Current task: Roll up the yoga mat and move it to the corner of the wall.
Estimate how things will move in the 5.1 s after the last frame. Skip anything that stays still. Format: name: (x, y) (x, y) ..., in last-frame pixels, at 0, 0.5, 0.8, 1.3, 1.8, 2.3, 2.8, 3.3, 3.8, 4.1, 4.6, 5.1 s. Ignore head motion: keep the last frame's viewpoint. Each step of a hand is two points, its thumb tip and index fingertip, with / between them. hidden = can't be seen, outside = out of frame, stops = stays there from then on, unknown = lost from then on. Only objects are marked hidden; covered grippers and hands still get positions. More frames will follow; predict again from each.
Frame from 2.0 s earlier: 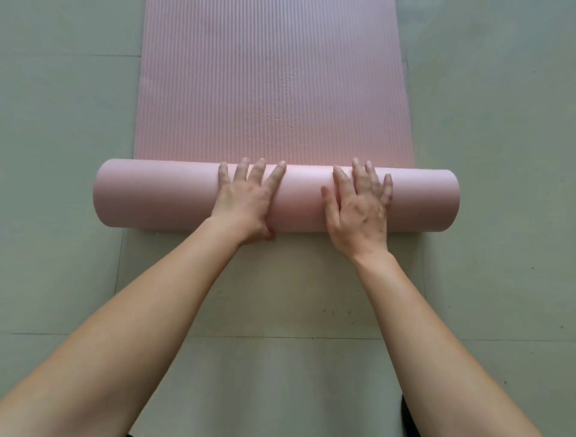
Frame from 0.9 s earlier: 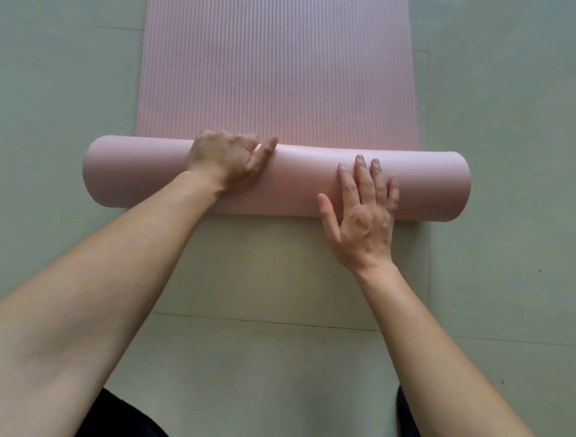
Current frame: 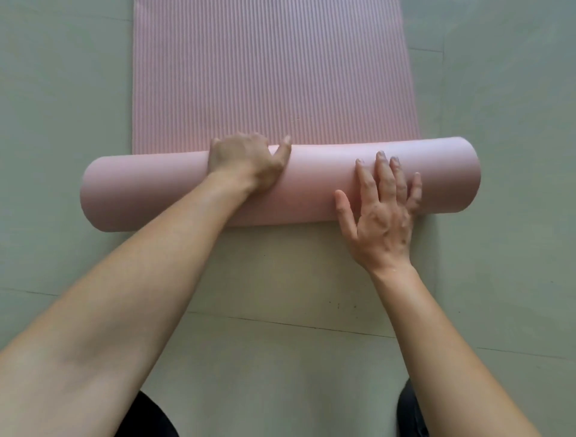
pink yoga mat: (281, 171) (271, 160) (284, 188) (289, 197) (296, 160) (300, 142) (313, 183) (324, 143) (328, 141) (327, 158) (330, 127) (327, 182)
left hand: (288, 139)/(254, 152) (276, 169)/(251, 152) (284, 162)/(253, 176) (276, 182)/(269, 177) (299, 112)/(290, 107) (263, 192)/(294, 141) (281, 209)/(302, 141) (323, 130)/(306, 100) (302, 185)/(324, 118) (309, 176)/(330, 115) (317, 177)/(335, 86) (314, 208)/(314, 139)
right hand: (344, 192)/(366, 162) (323, 133)/(331, 130) (336, 159)/(348, 163) (351, 145)/(357, 154) (352, 186)/(371, 159) (361, 162)/(380, 140) (372, 163)/(382, 160) (365, 175)/(384, 140) (379, 183)/(409, 150) (393, 145)/(416, 130) (393, 178)/(445, 151) (439, 165)/(440, 211)

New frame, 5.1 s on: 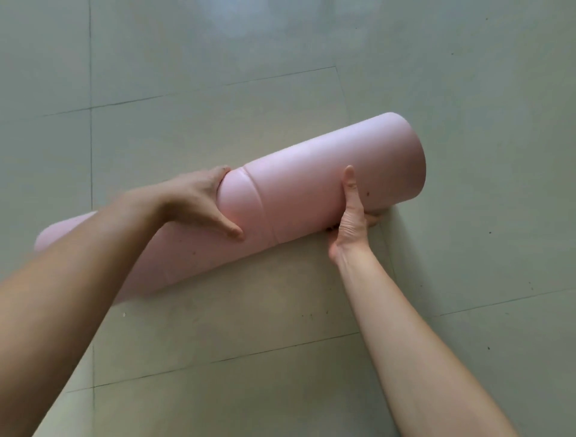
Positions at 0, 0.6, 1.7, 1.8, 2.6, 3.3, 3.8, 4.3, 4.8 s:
pink yoga mat: (256, 209) outside hidden hidden hidden hidden hidden hidden hidden
left hand: (244, 237)/(236, 174) outside unknown
right hand: (340, 168)/(371, 202) outside unknown

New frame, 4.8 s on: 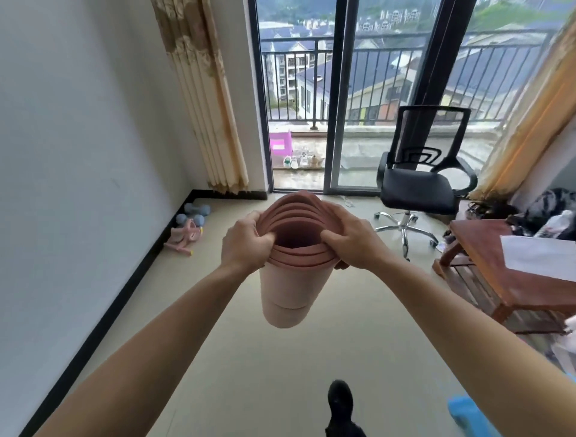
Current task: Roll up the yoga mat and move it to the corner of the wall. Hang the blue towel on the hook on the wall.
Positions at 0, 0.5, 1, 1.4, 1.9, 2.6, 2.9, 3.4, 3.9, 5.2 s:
pink yoga mat: (295, 259) (266, 150) (228, 118) (213, 112) (178, 106) (182, 145) (183, 152) (183, 155) (181, 146) hidden
left hand: (274, 231)/(278, 215) (250, 139)/(249, 133) (216, 108)/(215, 105) (204, 104)/(200, 104) (172, 106)/(167, 104) (176, 146)/(174, 147) (177, 152)/(175, 155) (180, 156)/(177, 157) (168, 144)/(170, 146) (163, 80)/(156, 73)
right hand: (323, 231)/(318, 200) (276, 134)/(269, 118) (235, 106)/(229, 97) (218, 102)/(213, 95) (185, 103)/(181, 97) (187, 142)/(183, 141) (186, 148)/(185, 150) (184, 147)/(185, 154) (182, 140)/(180, 139) (140, 88)/(120, 76)

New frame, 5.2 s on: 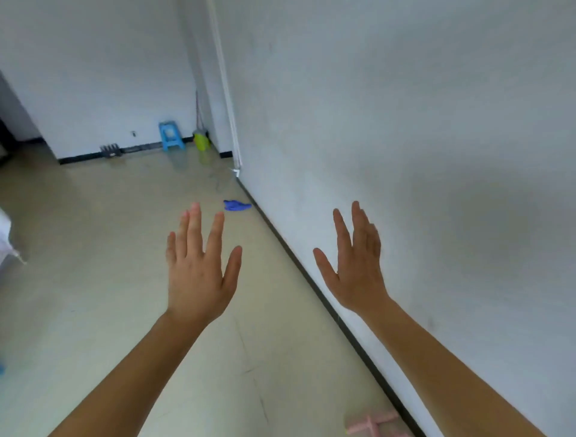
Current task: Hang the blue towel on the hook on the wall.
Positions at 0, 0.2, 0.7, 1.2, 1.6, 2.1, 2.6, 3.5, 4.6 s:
blue towel: (237, 205) (237, 205) (237, 205) (237, 205) (237, 205) (237, 205) (237, 205) (237, 205) (230, 179)
left hand: (234, 249)/(215, 217) (111, 232)/(89, 207) (74, 193)/(60, 178) (110, 143)/(101, 133) (109, 133)/(103, 126) (154, 126)/(152, 121) (184, 122)/(185, 120) (223, 179)/(224, 178) (221, 171)/(221, 172)
right hand: (319, 248)/(338, 211) (208, 220)/(220, 187) (141, 188)/(149, 165) (149, 144)/(155, 130) (145, 136)/(147, 124) (180, 129)/(185, 122) (204, 123)/(210, 119) (235, 182)/(238, 181) (239, 175)/(241, 176)

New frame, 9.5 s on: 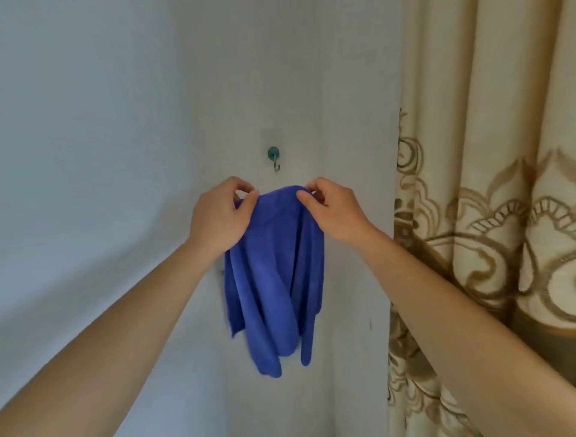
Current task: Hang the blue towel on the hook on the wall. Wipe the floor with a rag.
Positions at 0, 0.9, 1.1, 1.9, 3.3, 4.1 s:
blue towel: (275, 270) (294, 263) (300, 271) hidden hidden hidden
left hand: (251, 190)/(253, 191) (263, 196)/(262, 197) (242, 202)/(236, 187) unknown
right hand: (300, 192)/(302, 199) (294, 197)/(290, 189) (305, 198)/(304, 182) unknown

